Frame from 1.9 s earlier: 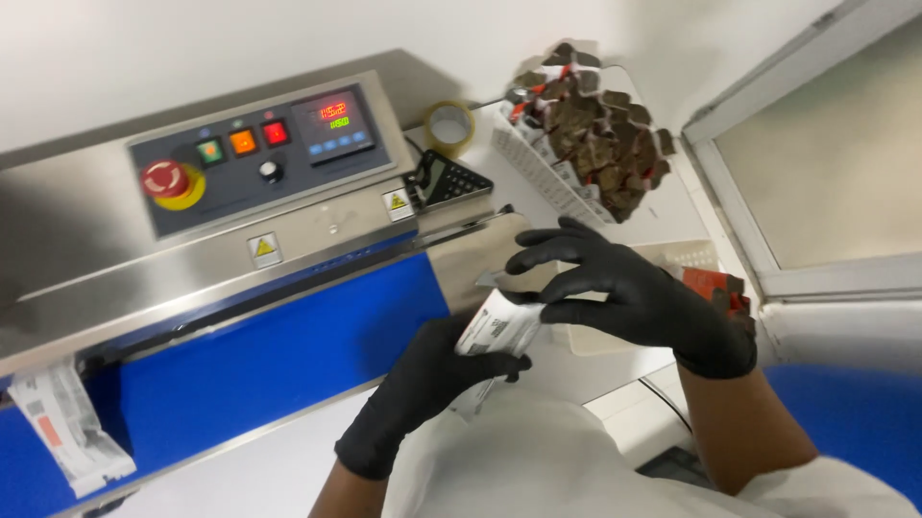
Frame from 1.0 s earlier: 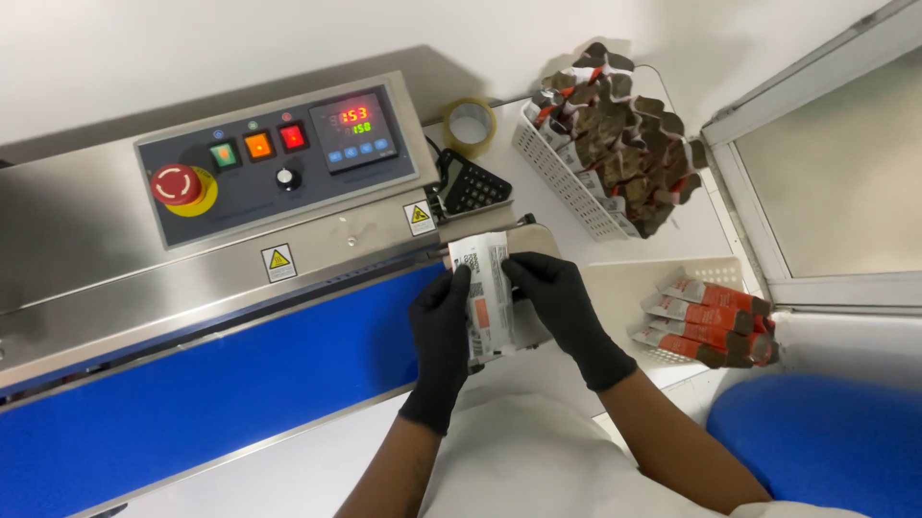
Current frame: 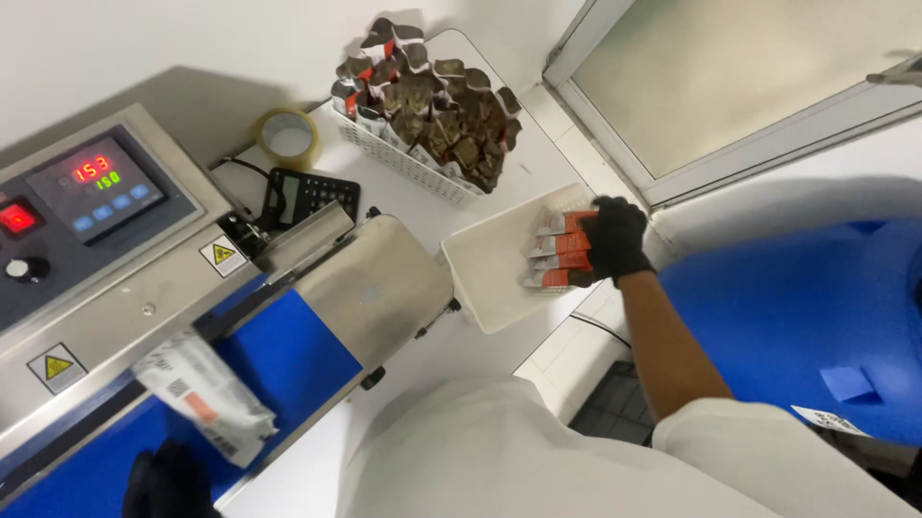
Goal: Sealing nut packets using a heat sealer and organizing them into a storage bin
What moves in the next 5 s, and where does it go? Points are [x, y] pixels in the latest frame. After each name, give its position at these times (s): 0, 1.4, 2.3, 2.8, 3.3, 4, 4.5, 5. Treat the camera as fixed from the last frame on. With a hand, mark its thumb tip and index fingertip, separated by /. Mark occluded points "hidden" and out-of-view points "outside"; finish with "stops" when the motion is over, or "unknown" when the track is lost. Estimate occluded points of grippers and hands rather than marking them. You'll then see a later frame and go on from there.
orange and white nut packet: [576, 222] [320, 323] [288, 347] [203, 406] [203, 406] [203, 406] [203, 406] hidden
orange and white nut packet: hidden [545, 250] [545, 250] [570, 245] [437, 344] [270, 335] [286, 305] [265, 367]
left hand: [201, 479]/[190, 454] [330, 302]/[321, 300] [205, 370]/[197, 368] [168, 466]/[157, 444] [425, 330]/[411, 292] [316, 305]/[314, 305] [299, 276]/[305, 282] [189, 417]/[186, 409]
right hand: [576, 219]/[588, 203] [358, 304]/[352, 271] [319, 272]/[331, 249] [574, 241]/[580, 225] [481, 289]/[456, 266] [361, 336]/[346, 311] [327, 264]/[333, 261] [356, 261]/[355, 254]

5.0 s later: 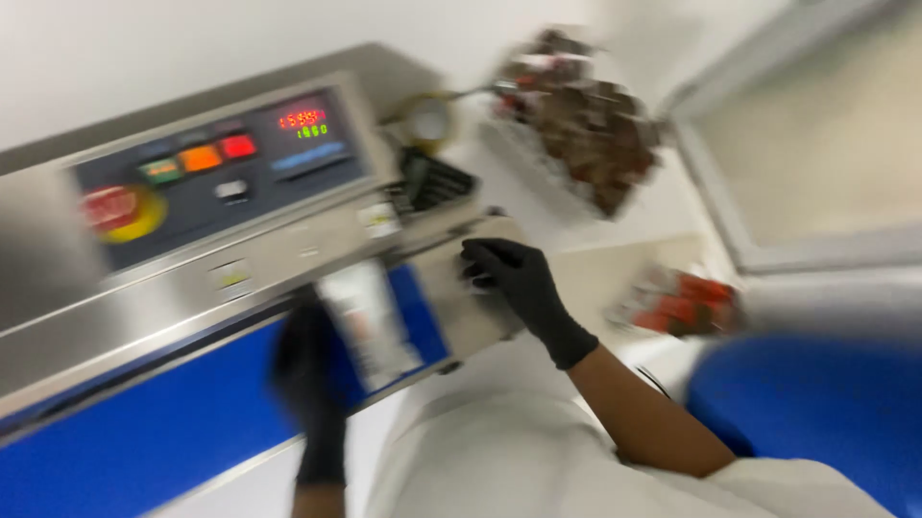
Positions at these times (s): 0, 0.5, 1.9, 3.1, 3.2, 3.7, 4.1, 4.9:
orange and white nut packet: [369, 325] [281, 348] [11, 481] hidden hidden hidden hidden hidden
orange and white nut packet: [688, 292] [693, 297] [449, 285] [261, 345] [223, 366] [131, 401] stops
orange and white nut packet: hidden hidden [663, 304] [658, 305] [667, 315] [645, 334] [507, 468] [428, 300]
left hand: [291, 349]/[289, 342] [317, 366]/[311, 341] [422, 255]/[424, 258] [314, 395]/[316, 366] [305, 409]/[304, 384] [409, 370]/[412, 335] [531, 342]/[517, 295] [450, 260]/[439, 262]
right hand: [474, 252]/[472, 244] [699, 300]/[708, 295] [447, 249]/[453, 246] [681, 287]/[661, 286] [691, 299]/[702, 275] [660, 305]/[663, 295] unknown

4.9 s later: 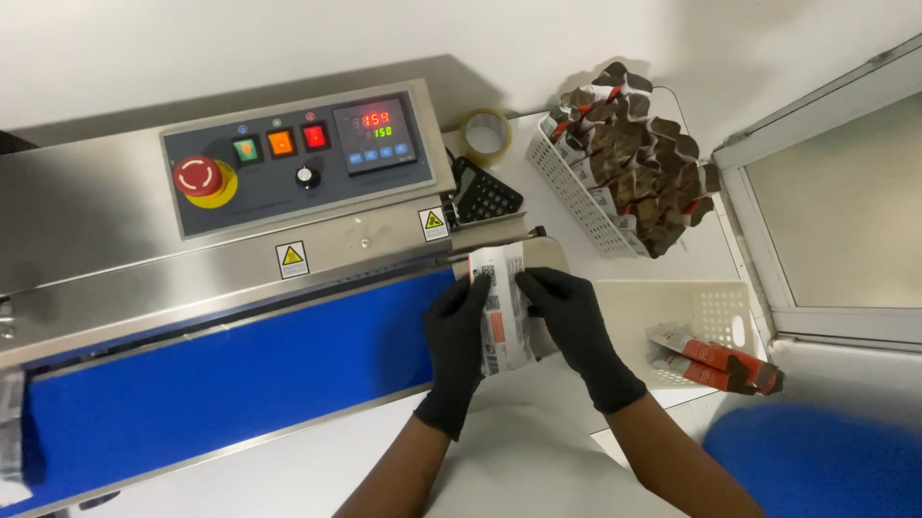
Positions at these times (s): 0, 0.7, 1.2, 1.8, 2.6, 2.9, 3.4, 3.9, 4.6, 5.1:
orange and white nut packet: [501, 308] [418, 314] [362, 337] [80, 390] [80, 390] [80, 390] hidden hidden hidden hidden
orange and white nut packet: [709, 353] [709, 353] [712, 354] [591, 353] [489, 286] [476, 280] [429, 300] [402, 341] [128, 374] [128, 374]
orange and white nut packet: hidden hidden hidden hidden [715, 348] [715, 348] [715, 348] [736, 358] [589, 362] [511, 300]
left hand: [504, 274]/[490, 274] [374, 295]/[370, 292] [358, 369]/[365, 358] [572, 349]/[541, 298] [486, 270]/[478, 272] [471, 266]/[468, 275] [375, 289]/[379, 291] [335, 362]/[333, 349] [551, 335]/[532, 300] [493, 272]/[484, 276]
right hand: [513, 278]/[516, 271] [456, 262]/[462, 255] [714, 365]/[724, 348] [579, 380]/[596, 302] [510, 277]/[512, 271] [503, 268]/[507, 265] [454, 261]/[458, 261] [712, 397]/[709, 369] [528, 376]/[523, 330] [509, 273]/[513, 266]

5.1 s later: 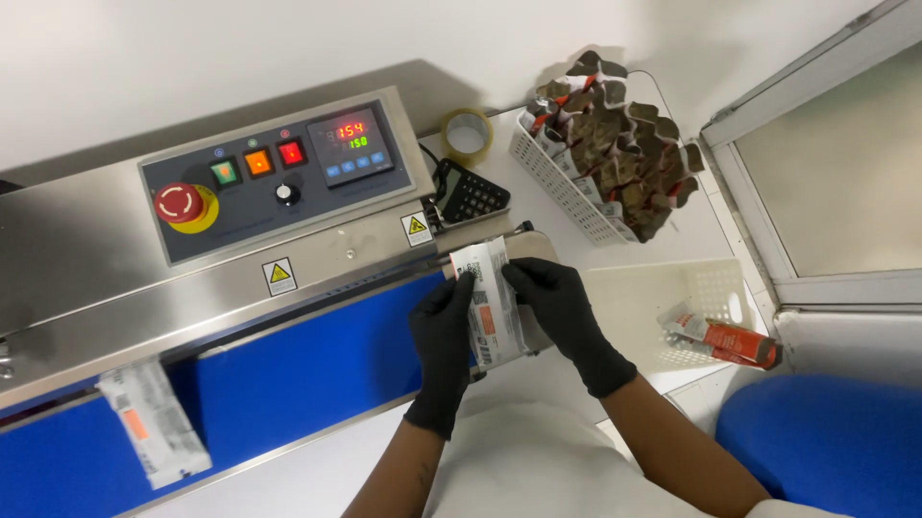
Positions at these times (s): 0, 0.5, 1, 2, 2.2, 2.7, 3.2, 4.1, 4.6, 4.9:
orange and white nut packet: [488, 302] [433, 303] [187, 434] [187, 434] [187, 434] [187, 434] [187, 434] hidden hidden hidden
orange and white nut packet: [725, 338] [725, 338] [711, 328] [532, 320] [498, 294] [477, 295] [429, 298] outside stops
orange and white nut packet: hidden hidden hidden [730, 351] [730, 351] [730, 351] [730, 351] [720, 342] [580, 333] [502, 282]
left hand: [481, 272]/[474, 277] [407, 272]/[403, 273] [308, 372]/[303, 356] [538, 332]/[519, 300] [511, 310]/[495, 289] [484, 267]/[474, 265] [420, 270]/[421, 276] [483, 336]/[482, 318] [558, 367]/[543, 301] [536, 325]/[524, 311]
right hand: [498, 272]/[502, 264] [444, 265]/[447, 258] [688, 326]/[705, 301] [513, 352]/[516, 281] [503, 340]/[503, 281] [490, 273]/[493, 258] [447, 264]/[452, 256] [744, 341]/[766, 325] [620, 335]/[617, 306] [517, 365]/[510, 304]

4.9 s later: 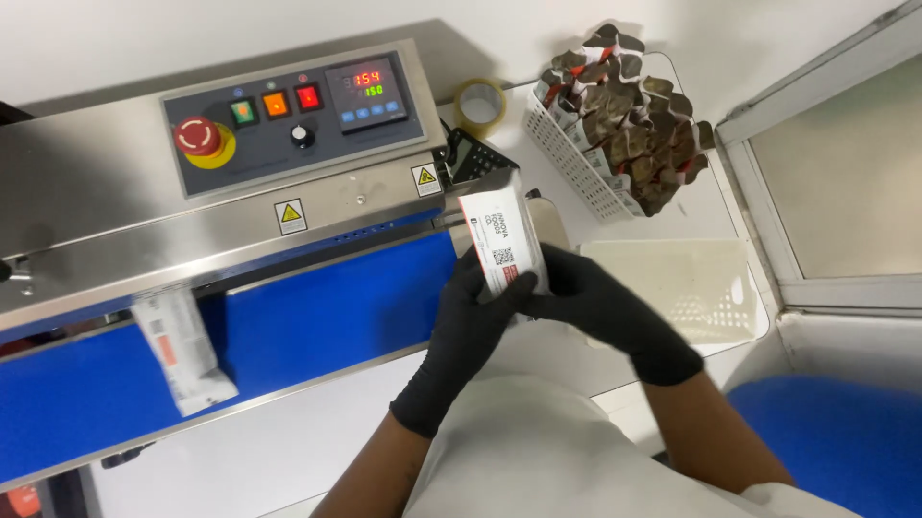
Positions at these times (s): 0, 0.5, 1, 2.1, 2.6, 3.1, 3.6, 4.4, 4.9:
orange and white nut packet: [503, 242] [488, 260] [489, 272] [341, 234] stops
left hand: [532, 273]/[521, 262] [486, 227]/[474, 225] [463, 221]/[463, 227] [296, 443]/[291, 422] outside outside outside outside outside
right hand: [512, 309]/[508, 252] [483, 273]/[484, 249] [490, 217]/[494, 217] [465, 321]/[456, 313] outside/[163, 506] outside outside outside outside/[10, 449]

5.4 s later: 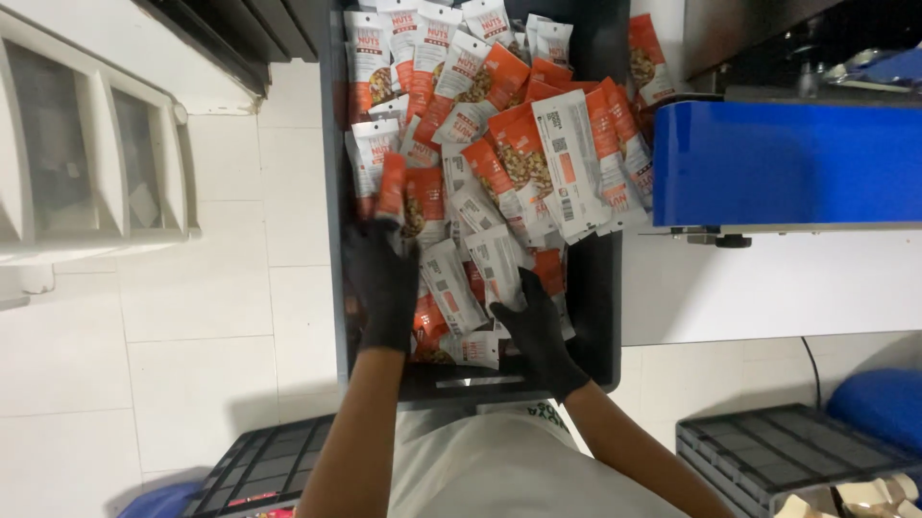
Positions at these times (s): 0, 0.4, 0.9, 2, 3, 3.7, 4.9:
orange and white nut packet: [452, 288] [444, 281] [393, 275] [374, 248] stops
orange and white nut packet: [500, 269] [483, 302] [466, 249] hidden hidden hidden hidden
left hand: [425, 243]/[411, 236] [470, 311]/[425, 283] [423, 298]/[383, 282] [435, 279]/[420, 267] [552, 269]/[530, 187] [463, 197]/[459, 115] [517, 237]/[532, 230]
right hand: [491, 300]/[520, 267] [483, 332]/[498, 300] [478, 266]/[490, 228] [458, 237]/[473, 203] [543, 181]/[613, 121] [488, 124]/[533, 83] [598, 182]/[590, 159]

